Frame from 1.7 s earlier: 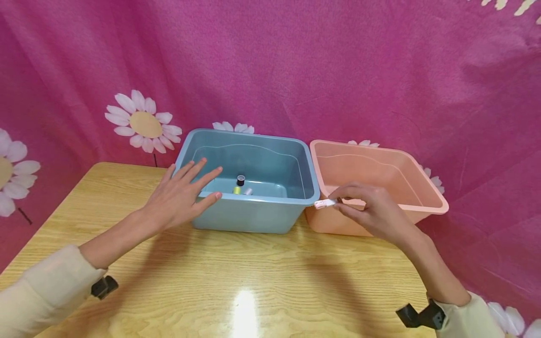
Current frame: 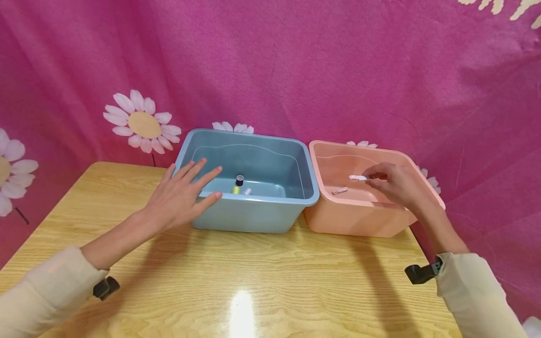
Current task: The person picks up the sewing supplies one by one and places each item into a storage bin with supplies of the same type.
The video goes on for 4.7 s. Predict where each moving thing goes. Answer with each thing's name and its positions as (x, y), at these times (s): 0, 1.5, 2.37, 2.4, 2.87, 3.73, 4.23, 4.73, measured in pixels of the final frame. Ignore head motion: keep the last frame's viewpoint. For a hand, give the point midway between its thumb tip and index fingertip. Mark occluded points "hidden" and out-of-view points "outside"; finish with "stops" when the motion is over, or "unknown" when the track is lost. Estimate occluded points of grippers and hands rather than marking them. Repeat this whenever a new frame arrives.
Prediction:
small pink and white sewing tool: (359, 177) (355, 184) (355, 185) (355, 185) (355, 185) (350, 189) (354, 194) (344, 194)

